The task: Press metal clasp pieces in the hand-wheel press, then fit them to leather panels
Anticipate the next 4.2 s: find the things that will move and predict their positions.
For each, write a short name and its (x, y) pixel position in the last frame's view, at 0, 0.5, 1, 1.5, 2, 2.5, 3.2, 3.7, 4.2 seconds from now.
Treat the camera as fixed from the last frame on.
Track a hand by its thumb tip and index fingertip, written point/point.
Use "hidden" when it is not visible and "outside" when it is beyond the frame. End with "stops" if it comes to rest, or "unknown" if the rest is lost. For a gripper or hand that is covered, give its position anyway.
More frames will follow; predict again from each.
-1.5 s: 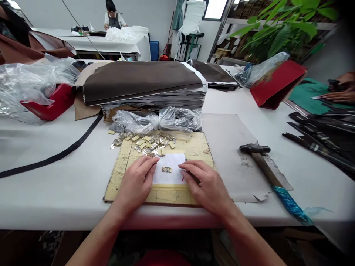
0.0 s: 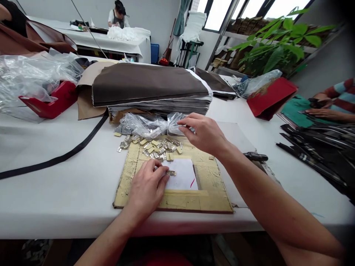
dark brown leather panel with grey backing: (149, 82) (149, 83) (147, 80) (210, 163) (165, 214) (175, 230) (173, 198) stops
right hand: (182, 127)/(177, 124) (165, 96)/(161, 88) (172, 52)/(170, 57) unknown

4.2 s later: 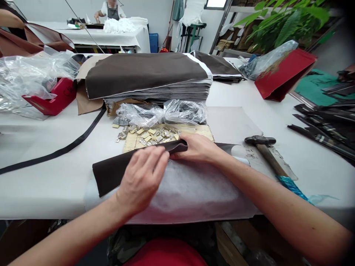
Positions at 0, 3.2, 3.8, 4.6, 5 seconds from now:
dark brown leather panel with grey backing: (173, 185) (117, 174) (160, 196) (165, 188) (163, 187)
bolt-shaped steel tool: hidden outside (176, 159) (178, 148) (169, 151)
left hand: (162, 166)/(169, 151) (155, 180)/(159, 170) (162, 172)/(159, 150) (161, 172)/(162, 155) (162, 173)/(161, 155)
right hand: (172, 156)/(180, 148) outside/(4, 119) (170, 166)/(167, 160) (171, 161)/(171, 156) (169, 162)/(166, 160)

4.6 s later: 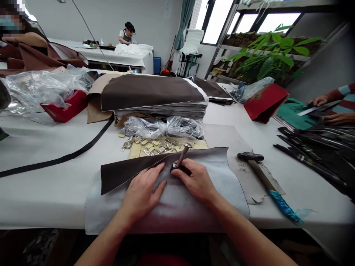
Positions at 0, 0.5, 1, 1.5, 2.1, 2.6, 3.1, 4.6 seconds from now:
dark brown leather panel with grey backing: (168, 195) (170, 197) (179, 188) (77, 145) (45, 156) stops
dark brown leather panel with grey backing: (151, 91) (151, 91) (151, 91) (151, 91) (151, 91) (151, 91) (151, 91) (172, 195)
bolt-shaped steel tool: (180, 159) (171, 161) (244, 167) (233, 165) (224, 163) (223, 156) stops
left hand: (164, 181)/(165, 165) (164, 181)/(164, 165) (152, 159)/(158, 158) (26, 80)/(32, 79) (165, 167)/(166, 168) (164, 168)/(170, 164) (168, 172)/(173, 171) (132, 157)/(137, 161)
right hand: (174, 170)/(173, 166) (171, 172)/(168, 170) (214, 168)/(213, 159) unknown

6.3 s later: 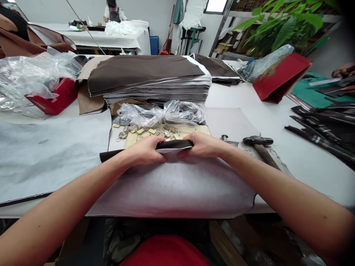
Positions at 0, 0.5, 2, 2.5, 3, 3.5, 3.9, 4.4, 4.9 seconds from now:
bolt-shaped steel tool: (225, 138) (225, 138) (225, 138) (225, 138) (225, 138) (225, 138) (229, 134) (232, 130) (235, 126)
left hand: (164, 159)/(167, 151) (165, 159)/(166, 152) (165, 158)/(167, 150) (170, 177)/(174, 166) (170, 177)/(173, 165) (170, 177)/(176, 161) (171, 184)/(175, 164) (169, 184)/(174, 164) (168, 183)/(172, 164)
right hand: (181, 156)/(182, 154) (180, 156)/(182, 153) (171, 160)/(177, 154) (176, 163)/(183, 161) (177, 160)/(186, 161) (180, 152)/(181, 149) (234, 151)/(236, 154) (229, 139)/(230, 144) (226, 128)/(234, 135)

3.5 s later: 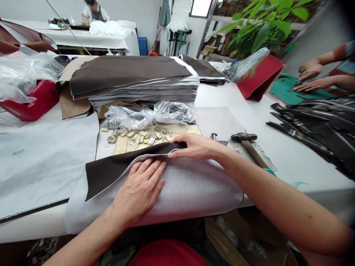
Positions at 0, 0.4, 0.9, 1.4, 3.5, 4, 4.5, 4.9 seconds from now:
dark brown leather panel with grey backing: (166, 185) (172, 184) (171, 183) (168, 182) (24, 169) outside stops
bolt-shaped steel tool: (214, 137) (216, 133) (218, 129) (220, 125) hidden hidden (216, 146) (216, 147)
left hand: (162, 180)/(167, 163) (164, 187)/(167, 166) (162, 188)/(166, 166) (160, 186)/(163, 166) outside (104, 147)/(111, 142) (102, 139)/(106, 139) (150, 157)/(155, 156)
right hand: (171, 153)/(173, 150) (223, 148)/(225, 152) (218, 137)/(219, 142) (215, 127)/(222, 133) unknown

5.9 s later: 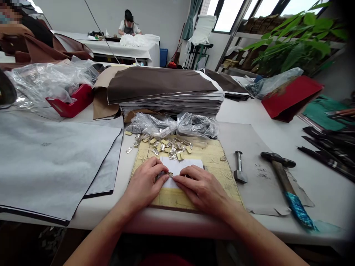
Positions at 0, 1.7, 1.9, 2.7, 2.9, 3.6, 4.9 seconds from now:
dark brown leather panel with grey backing: (161, 83) (165, 74) (178, 22) (167, 225) (174, 229) (175, 197) (174, 198)
right hand: (182, 184)/(173, 179) (179, 53)/(171, 52) outside (194, 184)/(192, 185) (211, 211)/(204, 215) (186, 168)/(193, 166) (175, 170)/(184, 164)

